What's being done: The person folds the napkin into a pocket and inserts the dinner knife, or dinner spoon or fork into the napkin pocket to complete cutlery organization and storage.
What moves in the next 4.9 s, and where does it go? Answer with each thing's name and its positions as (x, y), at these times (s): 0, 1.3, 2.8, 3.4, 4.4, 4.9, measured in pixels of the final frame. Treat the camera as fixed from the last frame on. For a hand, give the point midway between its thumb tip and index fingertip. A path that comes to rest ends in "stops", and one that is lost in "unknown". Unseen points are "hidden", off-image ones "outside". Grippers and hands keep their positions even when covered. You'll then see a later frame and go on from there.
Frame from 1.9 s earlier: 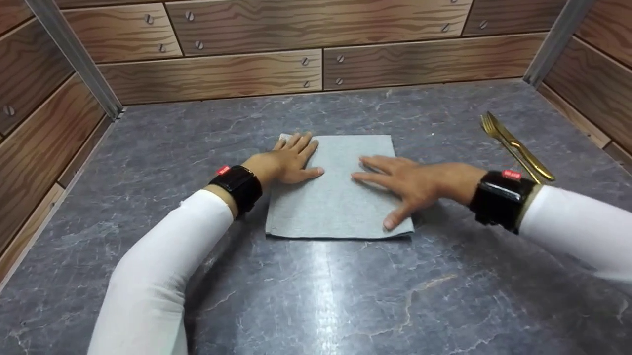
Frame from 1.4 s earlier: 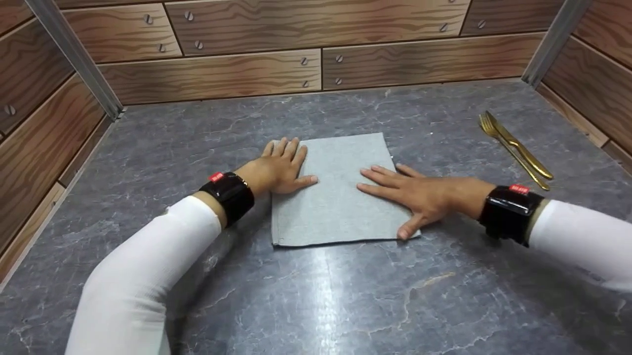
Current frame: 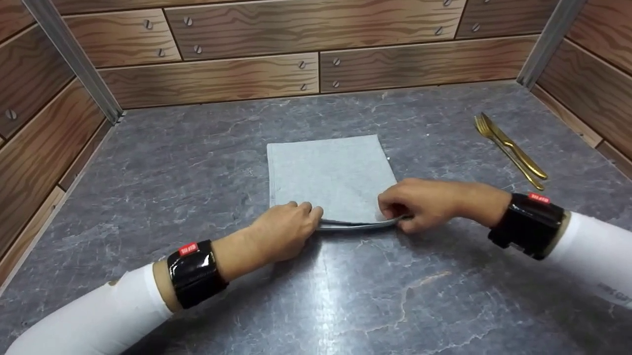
light gray cloth napkin: (331, 182) (330, 179) (330, 173) stops
left hand: (315, 231) (298, 224) (288, 192) (289, 193) (284, 187) (285, 174)
right hand: (405, 226) (409, 217) (388, 178) (387, 167) (386, 167) (387, 173)

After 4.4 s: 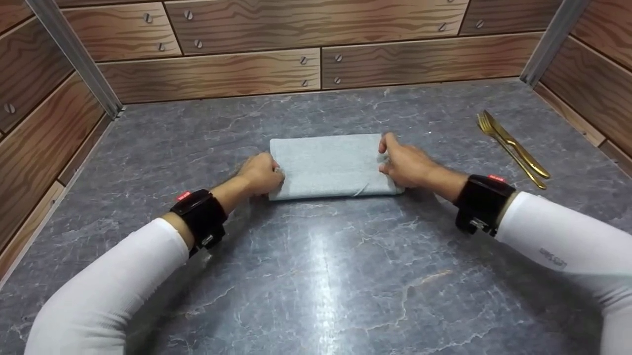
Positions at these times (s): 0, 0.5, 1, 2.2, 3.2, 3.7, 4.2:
light gray cloth napkin: (332, 168) (331, 167) (333, 164) (331, 178) (335, 192) (332, 176) (334, 189)
left hand: (284, 184) (286, 171) (302, 163) unknown
right hand: (387, 165) (389, 171) (389, 166) (385, 179) (388, 192) (404, 187) (398, 185)

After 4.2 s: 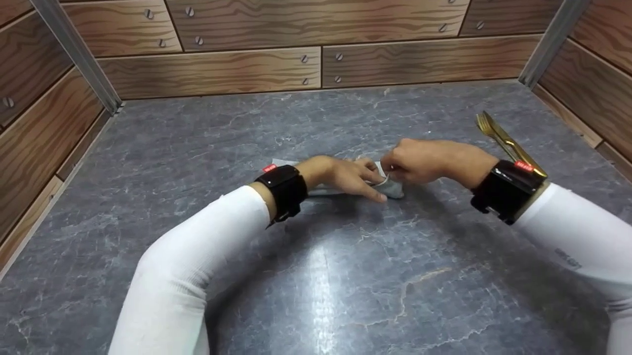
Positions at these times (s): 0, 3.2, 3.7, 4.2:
light gray cloth napkin: (334, 187) (319, 208) (324, 211) (327, 204)
gold fork: (508, 150) hidden hidden (457, 148)
left hand: (392, 194) (294, 156) (312, 163) (335, 234)
right hand: (398, 183) (433, 160) unknown

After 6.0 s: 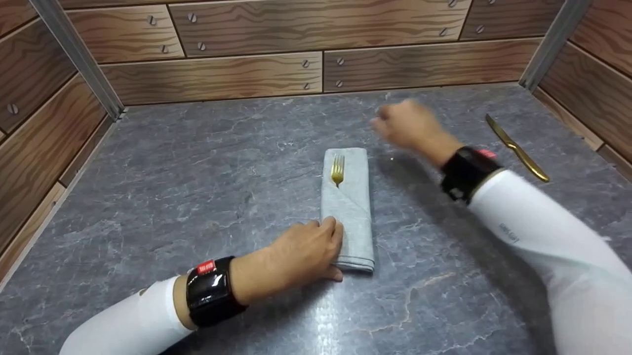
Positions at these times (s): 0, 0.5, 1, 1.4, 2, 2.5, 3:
gold dinner knife: (516, 149) (471, 147) (424, 144) (387, 142) (358, 152) (359, 181) (360, 191)
left hand: (349, 254) (345, 254) (339, 264) (338, 264) (342, 264) stops

